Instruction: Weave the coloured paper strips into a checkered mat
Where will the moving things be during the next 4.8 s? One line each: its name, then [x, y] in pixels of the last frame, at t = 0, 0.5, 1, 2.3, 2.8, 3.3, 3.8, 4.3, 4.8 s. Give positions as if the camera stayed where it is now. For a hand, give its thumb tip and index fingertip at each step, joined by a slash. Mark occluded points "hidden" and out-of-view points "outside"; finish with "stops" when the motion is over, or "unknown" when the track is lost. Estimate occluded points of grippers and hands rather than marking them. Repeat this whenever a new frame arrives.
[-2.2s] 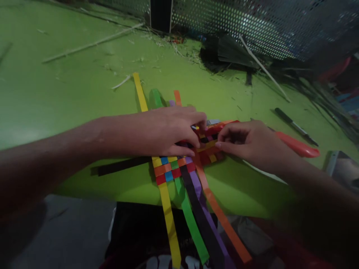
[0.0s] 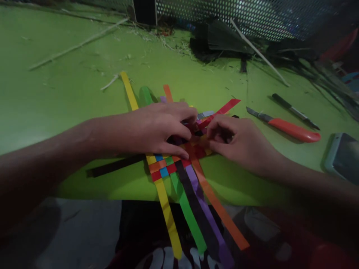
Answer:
woven mat of coloured paper strips: [179, 146] [180, 146] [182, 141] [169, 143] [171, 142] [168, 142] [167, 139] [163, 137] [164, 136]
left hand: [190, 149]/[187, 144] [189, 148]/[180, 156] [193, 150]/[188, 157] [175, 150]/[175, 151] [170, 148]/[170, 151] [171, 149]/[168, 150] [159, 160]/[168, 159] [152, 164]/[157, 166] [153, 162]/[162, 162]
right hand: [206, 142]/[211, 141] [206, 140]/[201, 140] [231, 146]/[209, 146] [185, 149]/[185, 152] [184, 152]/[186, 153] [189, 148]/[184, 150] [186, 148]/[190, 153] [184, 148]/[192, 153] [187, 151]/[190, 157]

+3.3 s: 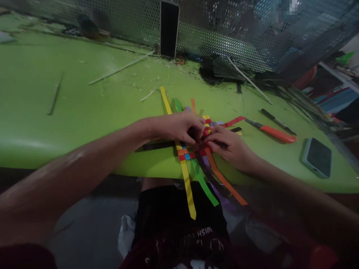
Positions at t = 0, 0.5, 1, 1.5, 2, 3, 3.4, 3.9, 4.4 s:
left hand: [196, 143]/[195, 144] [191, 149]/[195, 150] [187, 152]/[187, 155] [185, 152]/[188, 154] [185, 151]/[188, 154] [185, 151]/[188, 154] [184, 152]/[185, 155] [186, 152]/[191, 153] [187, 151]/[194, 151]

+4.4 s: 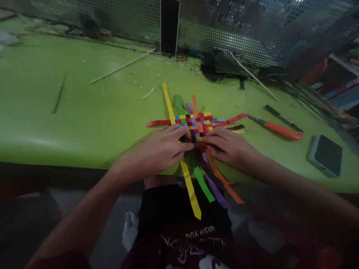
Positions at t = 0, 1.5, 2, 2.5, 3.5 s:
right hand: [208, 145]/[201, 145] [206, 143]/[203, 143] [206, 143]/[202, 144] [205, 145]/[201, 145] [232, 151]/[215, 142]

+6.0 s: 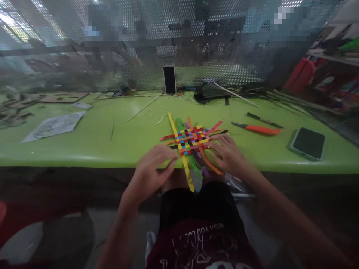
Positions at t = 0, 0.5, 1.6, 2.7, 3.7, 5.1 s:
woven mat of coloured paper strips: [192, 140] [191, 139] [193, 140] [190, 104] [198, 141] [201, 133]
left hand: [172, 164]/[177, 164] [182, 155]/[183, 152] [182, 155]/[185, 153] [128, 64]/[134, 61] [202, 152]/[206, 147] [198, 143]/[202, 138]
right hand: [212, 151]/[204, 146] [208, 149]/[202, 146] [207, 148]/[199, 147] [207, 94]/[205, 89] [200, 126]/[200, 127] [207, 133]/[204, 137]

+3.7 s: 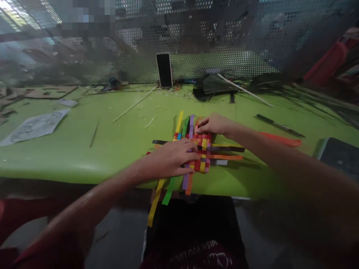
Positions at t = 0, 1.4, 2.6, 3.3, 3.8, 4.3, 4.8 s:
woven mat of coloured paper strips: [192, 151] [196, 141] stops
left hand: [195, 169]/[201, 161] [192, 156]/[197, 149] [190, 154]/[195, 152] [188, 154]/[190, 154] [189, 154]/[192, 154] [191, 156]/[200, 150] [192, 155]/[196, 154]
right hand: [196, 132]/[197, 133] [204, 142]/[201, 146] [209, 136]/[202, 137] [208, 138]/[200, 135] [209, 137]/[202, 137] [210, 134]/[201, 136] [210, 134]/[202, 135]

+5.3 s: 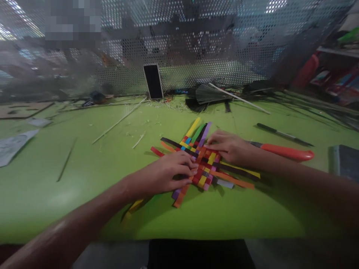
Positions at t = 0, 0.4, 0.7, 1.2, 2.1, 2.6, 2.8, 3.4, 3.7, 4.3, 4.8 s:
woven mat of coloured paper strips: [196, 161] [196, 161] [196, 162] [196, 164] [195, 162] [198, 166] [194, 159] [187, 157] stops
left hand: [194, 181]/[198, 178] [198, 166]/[202, 165] [202, 162]/[206, 161] [201, 162]/[199, 164] [196, 172]/[195, 167] [188, 159]/[193, 156] [187, 166]/[188, 152] [194, 182]/[199, 177] stops
right hand: [215, 147]/[204, 151] [215, 148]/[206, 155] [219, 144]/[204, 147] [215, 149]/[207, 152] [214, 147]/[206, 153] [206, 149]/[200, 147] [216, 157]/[205, 147] [211, 146]/[200, 137] [210, 137]/[201, 143] [202, 151]/[201, 148] [201, 152]/[202, 151]

